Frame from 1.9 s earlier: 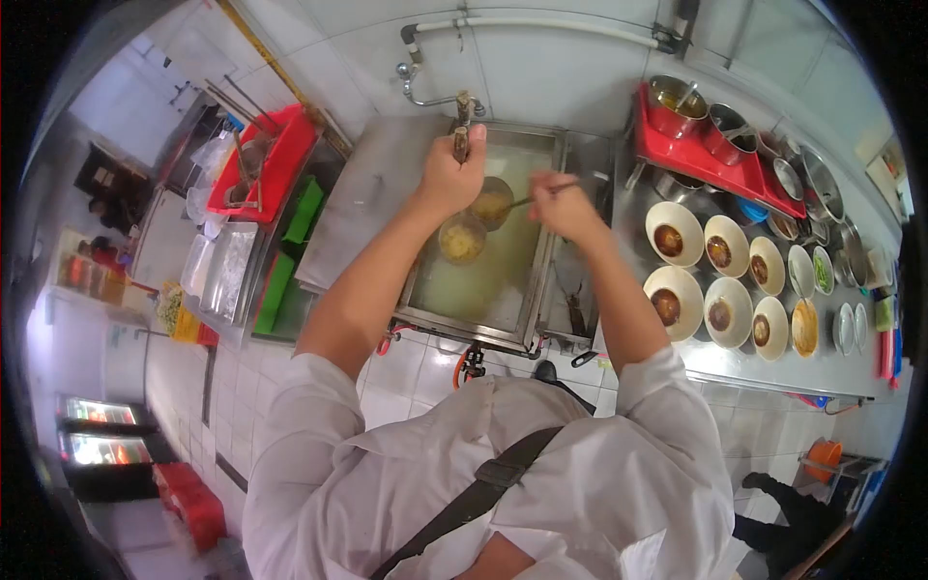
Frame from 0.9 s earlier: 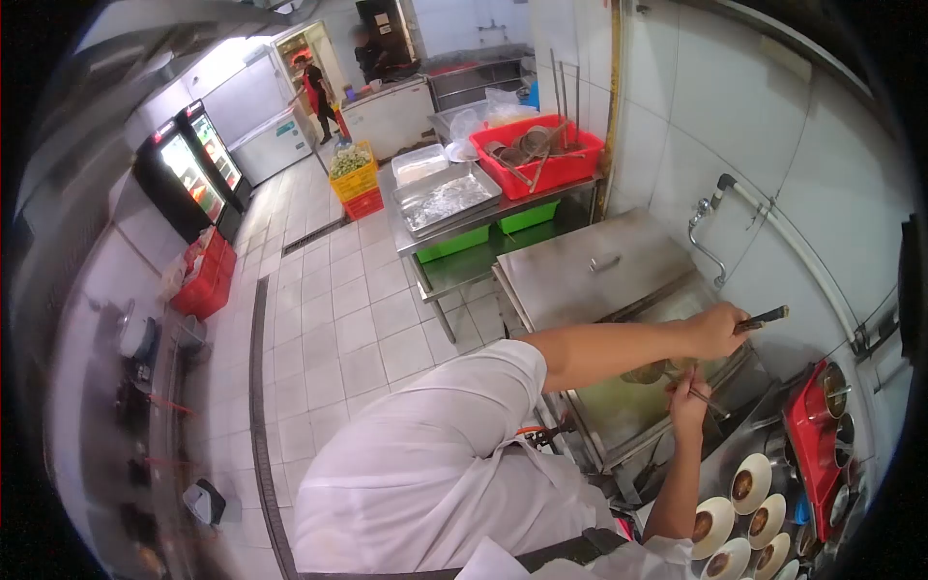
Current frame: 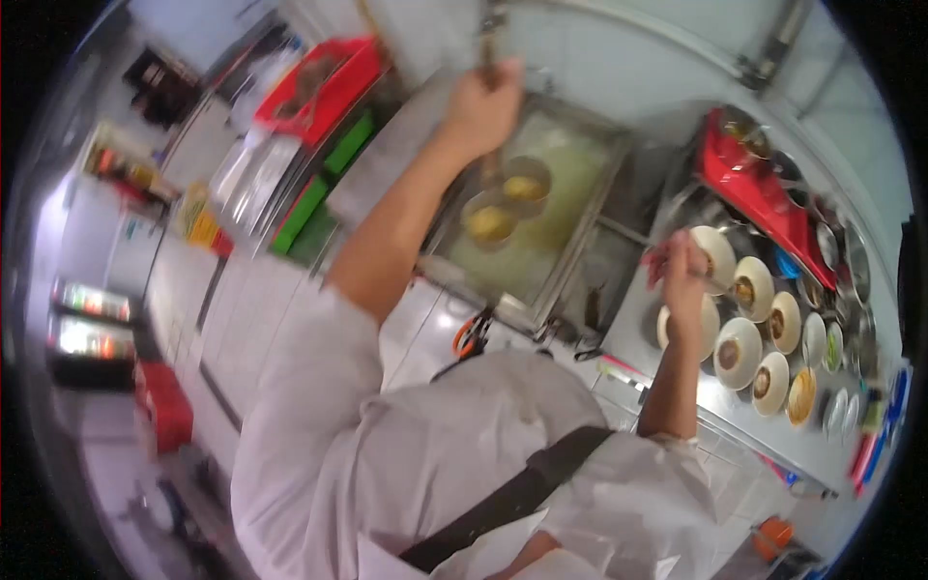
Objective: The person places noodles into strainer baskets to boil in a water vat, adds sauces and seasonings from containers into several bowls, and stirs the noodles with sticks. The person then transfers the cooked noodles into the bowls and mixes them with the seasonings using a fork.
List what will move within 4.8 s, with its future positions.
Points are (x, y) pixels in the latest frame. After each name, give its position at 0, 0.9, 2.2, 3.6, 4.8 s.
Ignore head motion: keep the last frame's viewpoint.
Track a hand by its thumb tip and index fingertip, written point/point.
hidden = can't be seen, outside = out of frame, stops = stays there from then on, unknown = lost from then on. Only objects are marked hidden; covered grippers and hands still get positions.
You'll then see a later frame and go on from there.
long-handled metal strainer basket: (525, 184) (533, 181) (491, 241) (526, 263) (778, 313)
long-handled metal strainer basket: (489, 220) (513, 219) hidden (424, 290) (446, 272)
pair of long chopsticks: (676, 261) (611, 305) hidden hidden hidden
left hand: (511, 57)/(508, 98) (474, 82)/(472, 106) (415, 396)/(434, 361) (359, 269)/(371, 283) (358, 272)/(375, 289)
right hand: (685, 225)/(669, 241) (605, 292)/(608, 294) (465, 305)/(473, 302) (546, 202)/(547, 198) (724, 341)/(736, 337)

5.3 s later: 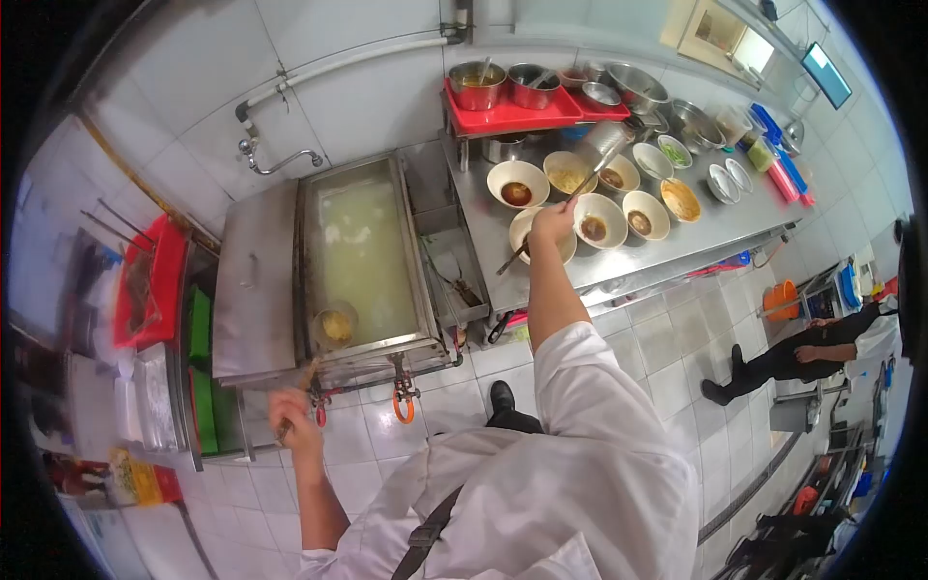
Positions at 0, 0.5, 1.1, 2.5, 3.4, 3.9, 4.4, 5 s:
long-handled metal strainer basket: (602, 145) (324, 178) (67, 309) hidden hidden hidden hidden hidden
long-handled metal strainer basket: (335, 325) (325, 324) (239, 363) (382, 264) (519, 162) (552, 134) (344, 92) (106, 306)
left hand: (281, 396)/(295, 405) (298, 388)/(299, 395) (257, 391)/(260, 400) (288, 404)/(294, 404) (302, 420)/(302, 424) (306, 417)/(307, 424) (302, 416)/(303, 420) (233, 458)/(239, 467)
right hand: (562, 200)/(575, 193) (577, 189)/(567, 201) (124, 289)/(125, 281) (448, 212)/(469, 198) (490, 229)/(487, 229) (507, 205)/(503, 198) (381, 237)/(375, 227) (114, 294)/(117, 284)

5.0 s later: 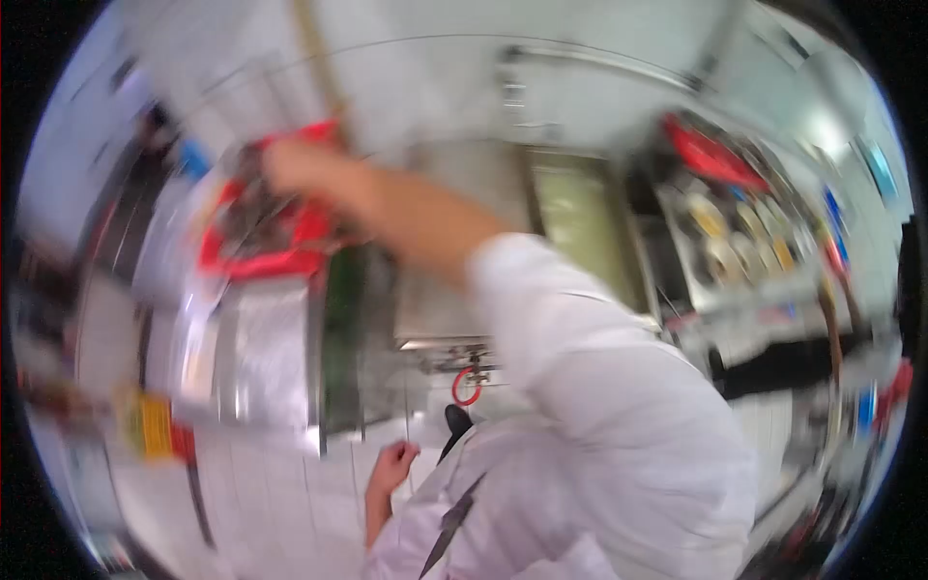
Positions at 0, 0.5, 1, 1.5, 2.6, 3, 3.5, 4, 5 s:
long-handled metal strainer basket: (254, 196) (350, 180) hidden hidden hidden hidden hidden hidden hidden
cream bowl: (705, 216) (705, 216) (705, 216) (705, 216) (729, 219) (751, 221) (773, 231) (782, 240) (779, 242)
metal fork: hidden hidden hidden (782, 227) (751, 216) (763, 219) (785, 227) (789, 238) (791, 240)
left hand: (416, 441)/(416, 452) (468, 469)/(469, 480) (638, 393)/(632, 410) (709, 223)/(702, 228) (717, 197)/(710, 200) (741, 201)/(736, 199) (767, 212)/(759, 208) (775, 222)/(769, 218) (772, 226)/(766, 222)
right hand: (281, 182)/(287, 170) (387, 214)/(381, 206) (737, 313)/(730, 314) (783, 233)/(782, 233) (753, 216)/(754, 221) (766, 217)/(767, 223) (788, 224)/(789, 229) (793, 236)/(794, 239) (793, 242)/(793, 245)

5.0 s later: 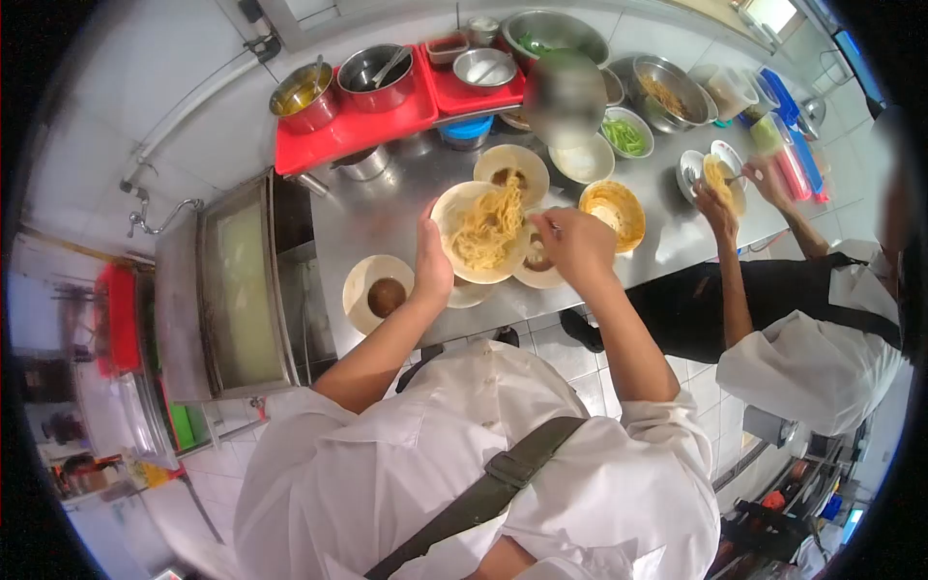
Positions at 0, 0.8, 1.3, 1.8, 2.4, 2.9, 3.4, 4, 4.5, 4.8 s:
cream bowl: (480, 232) (498, 239) (493, 229) (508, 230) (550, 236) (563, 236) (563, 239) (562, 240) (583, 264) (603, 276)
metal fork: (528, 216) (529, 236) (538, 208) (550, 206) (603, 231) (617, 233) (618, 240) (619, 238) (626, 269) (633, 300)
left hand: (429, 214)/(445, 195) (445, 219)/(461, 202) (438, 212)/(458, 197) (454, 211)/(471, 196) (506, 209)/(517, 194) (525, 208)/(531, 191) (526, 207)/(534, 191) (524, 208)/(537, 195) (549, 229)/(562, 222) (579, 238)/(593, 235)
right hand: (530, 221)/(545, 222) (531, 232)/(543, 235) (558, 201)/(571, 199) (565, 211)/(572, 213) (623, 233)/(630, 238) (636, 238)/(639, 240) (640, 257)/(642, 252) (636, 241)/(643, 243) (635, 275)/(639, 281) (641, 309)/(644, 310)

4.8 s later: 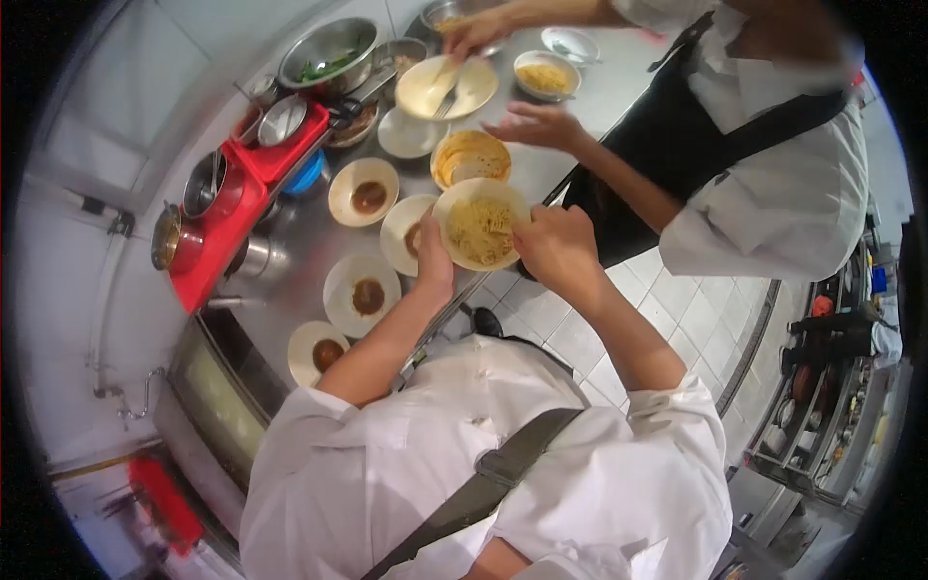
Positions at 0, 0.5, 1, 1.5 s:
cream bowl: (481, 225) (500, 199) (512, 175) (519, 151)
metal fork: (509, 232) (531, 205) (549, 168) (576, 145)
left hand: (430, 209)/(449, 195) (451, 191)/(467, 174) (458, 166)/(473, 152) (467, 145)/(479, 134)
right hand: (523, 235)/(527, 234) (553, 204)/(558, 205) (567, 171)/(571, 157) (571, 333)/(578, 338)

